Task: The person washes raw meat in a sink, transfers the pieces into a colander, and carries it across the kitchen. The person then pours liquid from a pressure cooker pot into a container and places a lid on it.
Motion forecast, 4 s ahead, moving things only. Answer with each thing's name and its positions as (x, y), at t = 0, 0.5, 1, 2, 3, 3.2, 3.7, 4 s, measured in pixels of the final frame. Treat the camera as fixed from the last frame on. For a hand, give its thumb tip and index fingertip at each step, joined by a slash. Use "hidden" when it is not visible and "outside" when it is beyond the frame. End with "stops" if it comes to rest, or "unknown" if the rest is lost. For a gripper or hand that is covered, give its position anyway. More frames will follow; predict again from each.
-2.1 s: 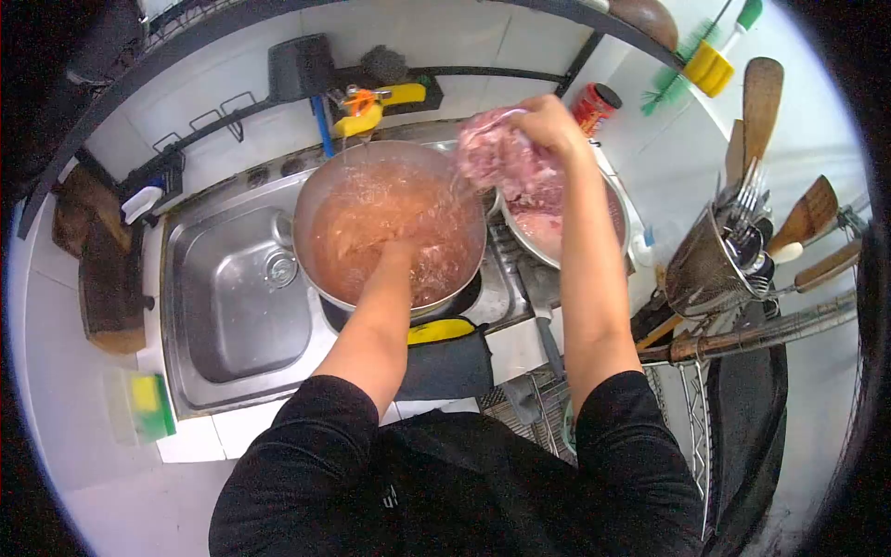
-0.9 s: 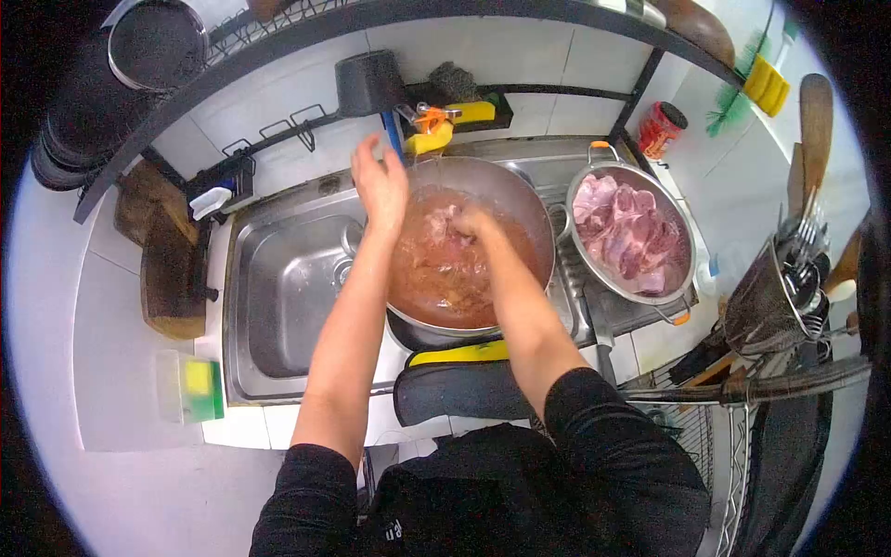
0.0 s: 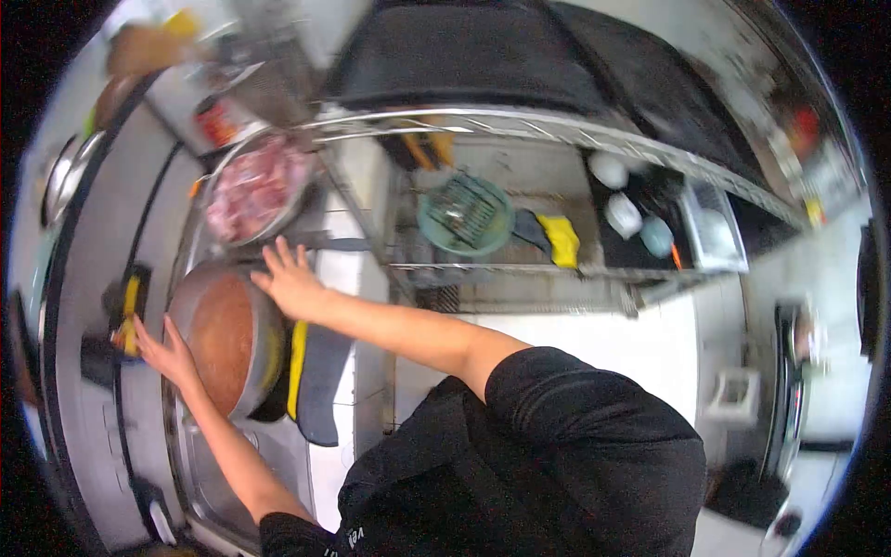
left hand: (166, 318)/(139, 313) (320, 291)/(275, 282) (560, 270)/(549, 242) (512, 300)/(472, 287) (575, 294)/(567, 292) (617, 287)/(608, 284) (630, 280)/(632, 308) (432, 295)/(427, 317)
right hand: (276, 294)/(261, 276) (443, 285)/(420, 248) (626, 294)/(623, 274) (598, 326)/(585, 311) (606, 337)/(592, 327) (625, 336)/(612, 323) (636, 325)/(626, 322) (558, 342)/(550, 328)

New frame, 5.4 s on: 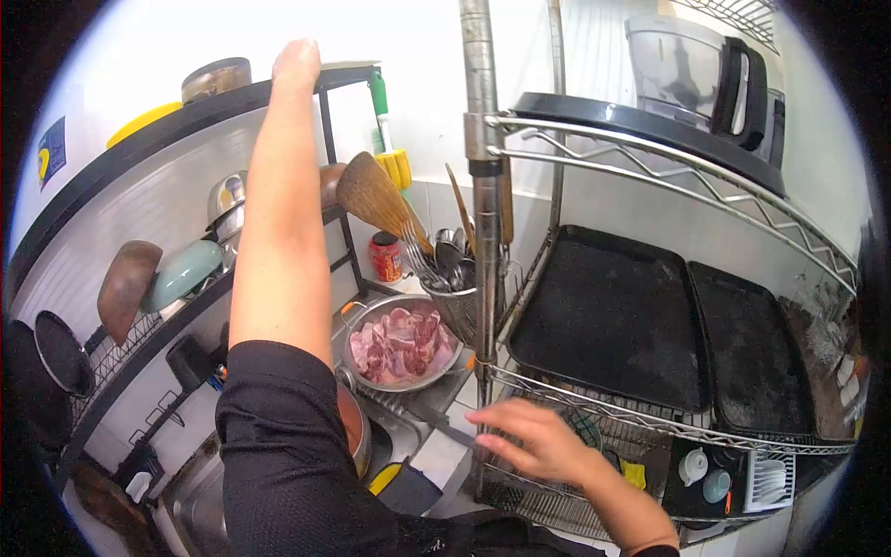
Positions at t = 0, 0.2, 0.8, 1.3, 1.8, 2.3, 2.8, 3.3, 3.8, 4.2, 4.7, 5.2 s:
white foam tray: (338, 65) (338, 65) (323, 51) (328, 60) (321, 26) (611, 114) (812, 378) hidden hidden hidden hidden hidden
left hand: (305, 47)/(308, 50) (305, 50)/(309, 51) (285, 36)/(286, 30) (305, 55)/(304, 47) (292, 39)/(301, 27) (406, 254)/(398, 227) (738, 512)/(746, 479) unknown
right hand: (486, 444)/(476, 421) (450, 392)/(439, 367) (433, 396)/(426, 376) (448, 403)/(443, 385) (452, 409)/(448, 392) (550, 461)/(544, 442) unknown

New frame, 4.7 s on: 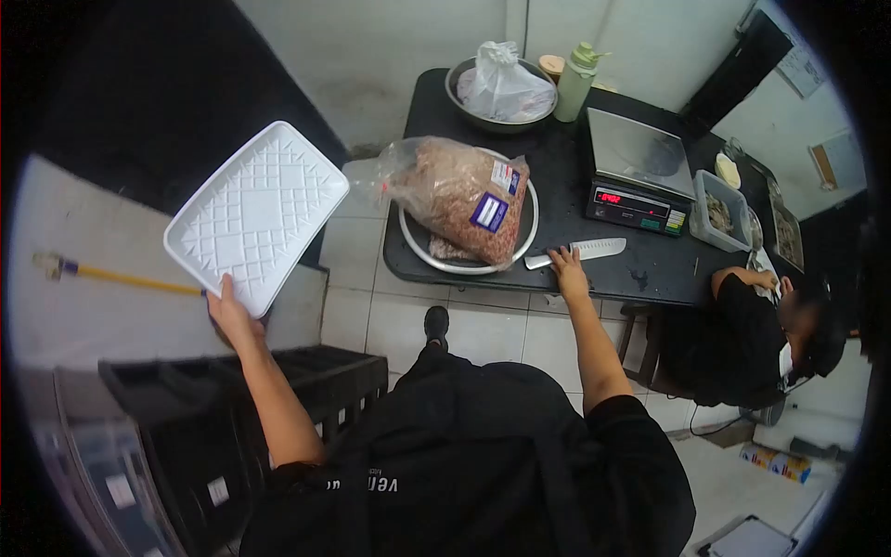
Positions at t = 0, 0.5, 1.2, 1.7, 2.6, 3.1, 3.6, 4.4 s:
white foam tray: (258, 216) (367, 129) (423, 166) (425, 167) (397, 198) stops
large metal mixing bowl: (468, 216) (468, 215) (498, 239) stops
large plastic bag of ground meat: (459, 196) (459, 196) (459, 196) (459, 196) (484, 191) (420, 125) (402, 133) (413, 157)
flat pack of ground meat: (452, 249) (452, 249) (452, 249) (452, 249) (452, 249) (452, 249) (452, 249) (484, 206)
left hand: (228, 275)/(224, 267) (327, 142)/(328, 141) (381, 180)/(373, 179) (389, 197)/(359, 180) (440, 147)/(448, 159) (349, 102)/(379, 106) (336, 139)/(357, 143) (410, 207)/(413, 213)
right hand: (552, 265)/(551, 250) (522, 244)/(540, 240) (550, 252)/(571, 239) (559, 231)/(571, 227) (543, 182)/(529, 197) (475, 100)/(482, 127) (404, 101)/(436, 118) (518, 211)/(531, 218)

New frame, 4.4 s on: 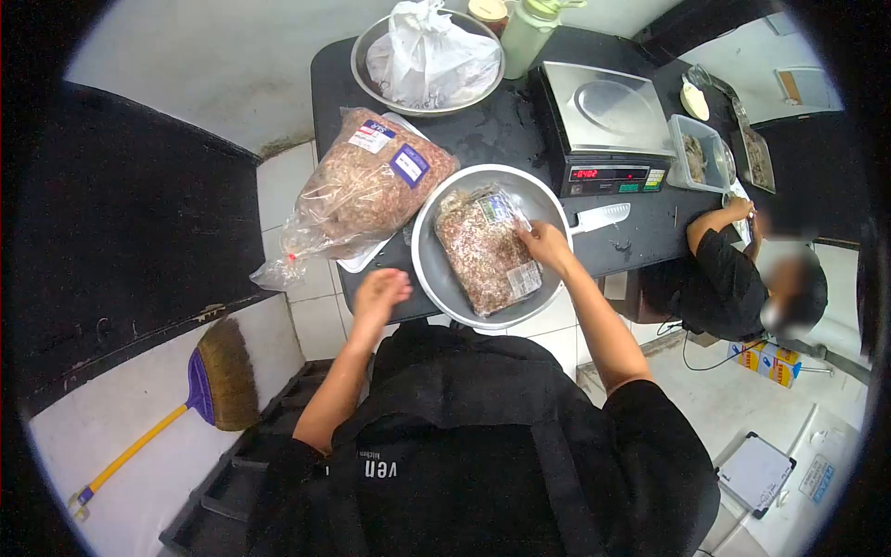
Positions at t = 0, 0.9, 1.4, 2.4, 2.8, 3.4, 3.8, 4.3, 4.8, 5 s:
large metal mixing bowl: (490, 246) (490, 246) (490, 246) (521, 216) (510, 171) (516, 215) (571, 297) (606, 486) outside outside
flat pack of ground meat: (489, 249) (531, 258) (550, 250) (545, 181) (460, 56) (415, 68) (520, 128) hidden hidden hidden
left hand: (396, 273)/(395, 269) (485, 239)/(470, 229) (473, 220)/(468, 203) (468, 129)/(473, 128) (412, 29)/(424, 40) (397, 42)/(373, 54) (626, 196)/(641, 160) (629, 505)/(643, 502) outside outside
right hand: (517, 229)/(528, 225) (525, 219)/(532, 210) (580, 231)/(584, 209) (585, 269)/(576, 260) (566, 232)/(559, 224) (559, 281)/(556, 272) (591, 375)/(588, 359) (585, 521)/(587, 510) outside outside

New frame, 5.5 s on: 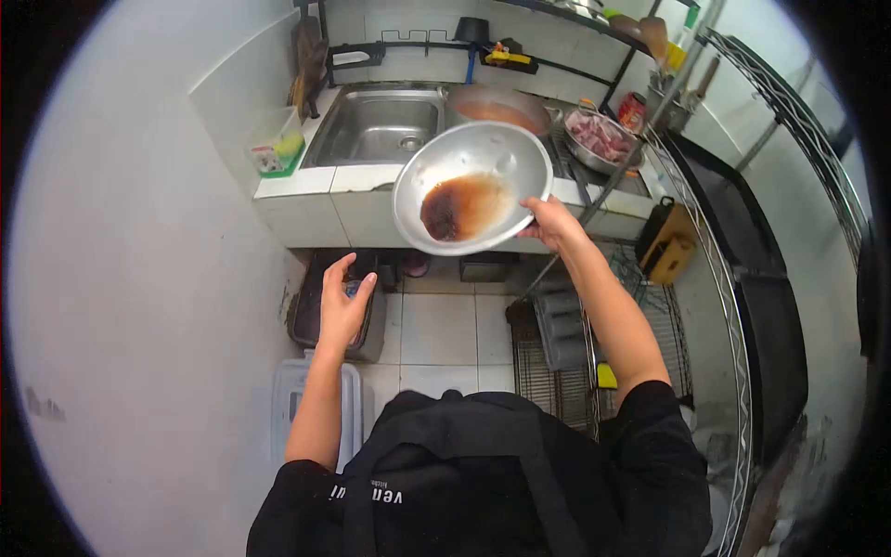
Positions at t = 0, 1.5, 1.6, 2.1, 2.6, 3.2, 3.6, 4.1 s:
large metal mixing bowl: (472, 188) (382, 109) (390, 106) (395, 100) (396, 104) (392, 110) (411, 105) (407, 70)
left hand: (370, 289)/(351, 266) (348, 104)/(337, 101) (356, 101)/(345, 100) (365, 86)/(356, 83) (373, 90)/(371, 82) (378, 88)/(378, 76) (401, 83)/(406, 70) (399, 61)/(414, 50)
right hand: (526, 214)/(521, 207) (453, 80)/(443, 88) (420, 61)/(413, 72) (489, 98)/(478, 104) (504, 103)/(496, 109) (509, 104)/(511, 116) (435, 47)/(431, 51) (496, 46)/(501, 45)

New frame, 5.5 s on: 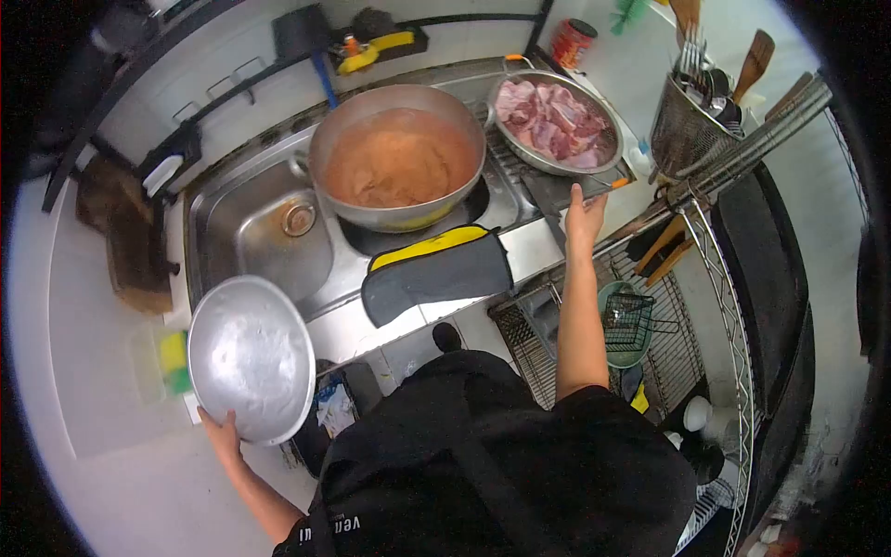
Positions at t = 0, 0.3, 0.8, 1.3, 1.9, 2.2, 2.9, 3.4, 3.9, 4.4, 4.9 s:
steel colander with orange handles: (555, 123) (558, 122) (553, 127) (560, 113) (499, 112) (381, 178) (263, 315) (262, 305) (320, 445) outside outside
large metal mixing bowl: (251, 359) (245, 339) (245, 339) (245, 339) (245, 339) (245, 339) (245, 339) (258, 347) (337, 477) outside outside
left hand: (228, 413)/(200, 404) (223, 283)/(204, 257) (510, 68)/(506, 77) (506, 33)/(505, 35) (386, 40)/(386, 44) (217, 234)/(208, 232) (210, 410)/(205, 417) (228, 404)/(218, 394) (360, 535)/(329, 538) outside outside
right hand: (575, 183)/(597, 185) (618, 172)/(614, 180) (625, 165)/(622, 164) (640, 165)/(639, 162) (619, 130)/(609, 134) (523, 120)/(516, 121) (281, 201)/(279, 208) (262, 253)/(251, 232) (298, 408)/(269, 398) outside outside

